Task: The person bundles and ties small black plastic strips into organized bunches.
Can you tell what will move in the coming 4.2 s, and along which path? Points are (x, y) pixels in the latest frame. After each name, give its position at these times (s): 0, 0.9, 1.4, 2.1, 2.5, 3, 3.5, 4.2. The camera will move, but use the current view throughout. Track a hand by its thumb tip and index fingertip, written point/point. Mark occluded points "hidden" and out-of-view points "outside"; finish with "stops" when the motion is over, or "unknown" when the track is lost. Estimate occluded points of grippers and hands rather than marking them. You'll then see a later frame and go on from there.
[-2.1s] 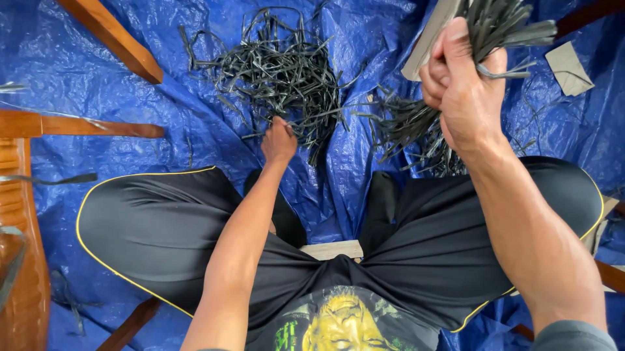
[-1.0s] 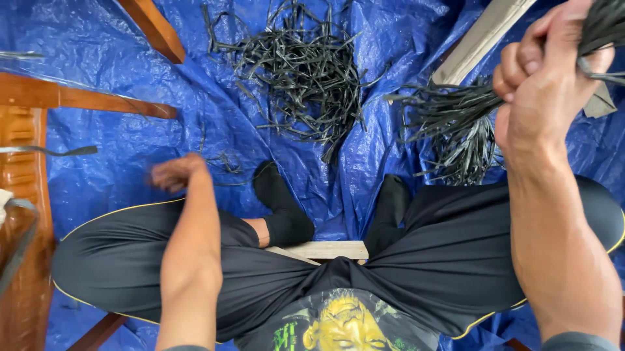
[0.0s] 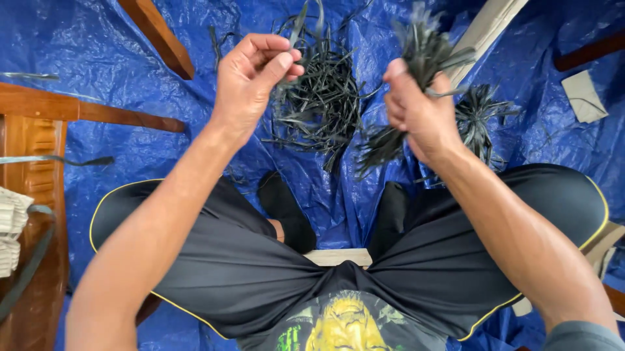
bundle of black plastic strips: (414, 90) (414, 94) (397, 101) (398, 88) (400, 89) (391, 89) (402, 84) (398, 87)
single black plastic strip: (292, 49) (347, 62) (349, 63) (347, 79) (348, 84) (347, 85) (351, 88) (340, 83)
left hand: (289, 57)/(290, 48) (319, 75)/(325, 73) (337, 75)/(340, 57) (340, 85)/(340, 71) (340, 90)/(341, 76) (343, 93)/(342, 78) (346, 97)/(346, 81) (321, 82)/(329, 91)
right hand: (395, 65)/(392, 82) (410, 54)/(402, 81) (383, 70)/(376, 93) (358, 88)/(361, 88) (363, 85)/(364, 92) (356, 91)/(364, 92) (368, 78)/(375, 88) (366, 81)/(367, 97)

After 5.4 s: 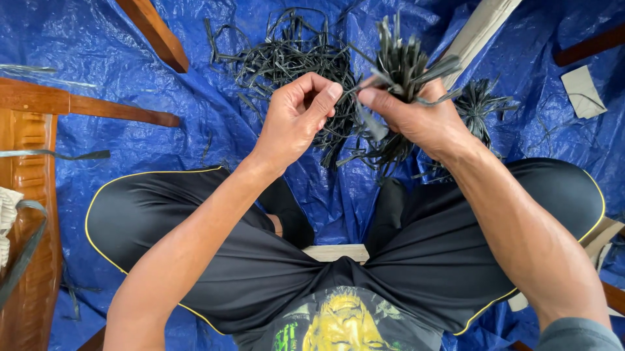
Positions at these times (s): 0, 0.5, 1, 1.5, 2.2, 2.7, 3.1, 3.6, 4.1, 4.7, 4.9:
bundle of black plastic strips: (400, 93) (398, 93) (398, 90) (392, 92) (405, 95) (401, 94) (397, 99) (387, 103) (376, 114) (394, 103) (391, 109)
single black plastic strip: (352, 91) (354, 90) (353, 90) (353, 102) (351, 110) (353, 95) (346, 96) (342, 101) (335, 89) (319, 105) (325, 109)
left hand: (336, 89)/(337, 101) (342, 100)/(345, 92) (340, 97)/(340, 92) (349, 101)/(343, 106) (329, 93)/(316, 115) (356, 118)/(354, 111) (347, 105)/(344, 106) (340, 107)/(332, 103) (314, 93)/(319, 83) (307, 72)/(299, 74) (318, 77)/(308, 79)
right hand: (364, 93)/(363, 93) (363, 93)/(363, 88) (366, 89)/(369, 85) (363, 96)/(366, 103) (379, 100)/(377, 104) (375, 93)/(376, 97) (359, 106)/(363, 99) (360, 114)/(365, 114) (352, 118)/(365, 129) (361, 103)/(360, 116) (351, 115)/(352, 115)

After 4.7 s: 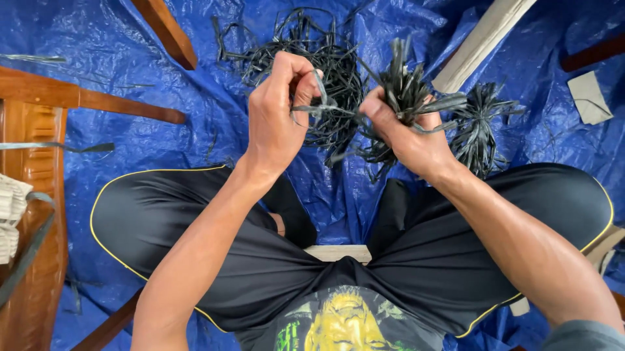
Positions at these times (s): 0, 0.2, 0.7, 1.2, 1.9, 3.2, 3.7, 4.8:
single black plastic strip: (327, 105) (332, 109) (337, 110) (343, 100) (348, 101) (350, 104) (354, 105) (346, 95)
left hand: (316, 72)/(308, 74) (327, 77)/(316, 79) (337, 105)/(335, 80) (341, 105)/(333, 97) (341, 102)/(336, 96) (344, 109)/(339, 100) (345, 109)/(340, 103) (337, 99)/(328, 97)
right hand: (369, 104)/(368, 117) (359, 116)/(360, 117) (351, 123)/(354, 121) (365, 100)/(363, 93) (360, 113)/(363, 108) (358, 111)/(361, 108) (362, 114)/(364, 108) (358, 104)/(358, 96)

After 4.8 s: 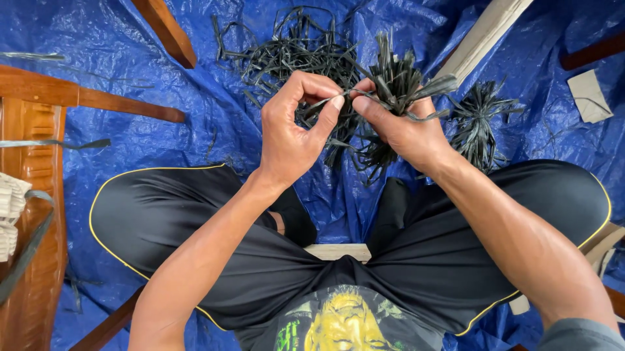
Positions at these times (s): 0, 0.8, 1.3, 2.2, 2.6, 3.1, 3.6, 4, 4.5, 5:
bundle of black plastic strips: (393, 99) (387, 100) (387, 99) (392, 101) (406, 95) (394, 102) (380, 111) (371, 122) (393, 101) (388, 102)
single black plastic strip: (347, 94) (348, 101) (348, 99) (347, 101) (354, 99) (351, 106) (346, 122) (331, 147) (331, 101) (347, 105)
left hand: (338, 98)/(329, 96) (344, 104)/(333, 102) (342, 105)/(329, 99) (334, 108)/(332, 97) (345, 104)/(340, 97) (341, 108)/(338, 102) (343, 117)/(340, 111) (335, 129)/(338, 123) (335, 107)/(332, 102) (342, 107)/(335, 102)
right hand: (359, 102)/(359, 95) (350, 109)/(354, 100) (355, 107)/(358, 98) (359, 106)/(363, 101) (367, 100)/(370, 102) (362, 107)/(367, 101) (361, 127)/(362, 111) (357, 146)/(360, 118) (364, 105)/(361, 104) (354, 110)/(355, 102)

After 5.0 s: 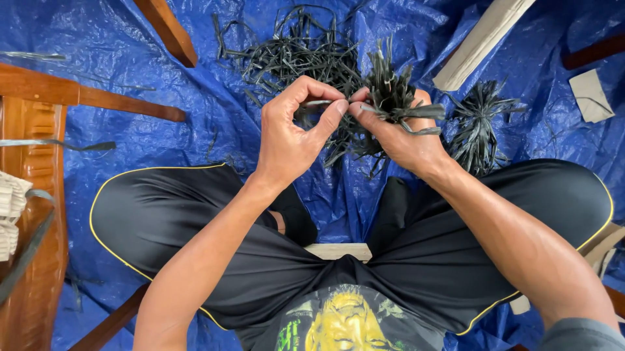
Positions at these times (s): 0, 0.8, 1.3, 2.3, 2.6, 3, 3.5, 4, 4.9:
single black plastic strip: (348, 103) (349, 100) (348, 100) (345, 105) (346, 106) (346, 102) (342, 104) (342, 115) (346, 108)
left hand: (343, 105)/(335, 100) (340, 103)/(337, 93) (341, 105)/(334, 98) (339, 107)/(330, 94) (338, 106)/(336, 93) (339, 101)/(334, 94) (319, 82)/(329, 94) (336, 107)/(335, 102) (340, 98)/(339, 100)

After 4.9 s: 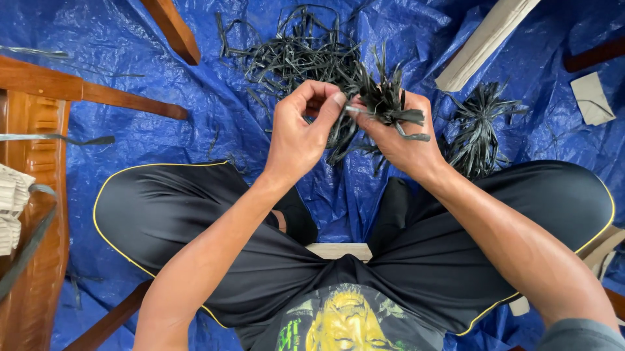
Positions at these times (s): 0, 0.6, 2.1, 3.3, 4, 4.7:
bundle of black plastic strips: (384, 105) (388, 101) (391, 111) (389, 107) (418, 91) (401, 93)
single black plastic strip: (348, 108) (356, 107) (354, 119) (344, 117) (314, 97) (374, 108)
left hand: (342, 98)/(341, 100) (341, 104)/(345, 97) (332, 122)/(324, 122) (337, 111)/(326, 106) (284, 80)/(289, 83) (367, 118)/(360, 115)
right hand: (355, 113)/(358, 103) (361, 111)/(360, 100) (359, 116)/(357, 120) (359, 114)/(358, 112) (384, 78)/(387, 86) (373, 85)/(374, 87)

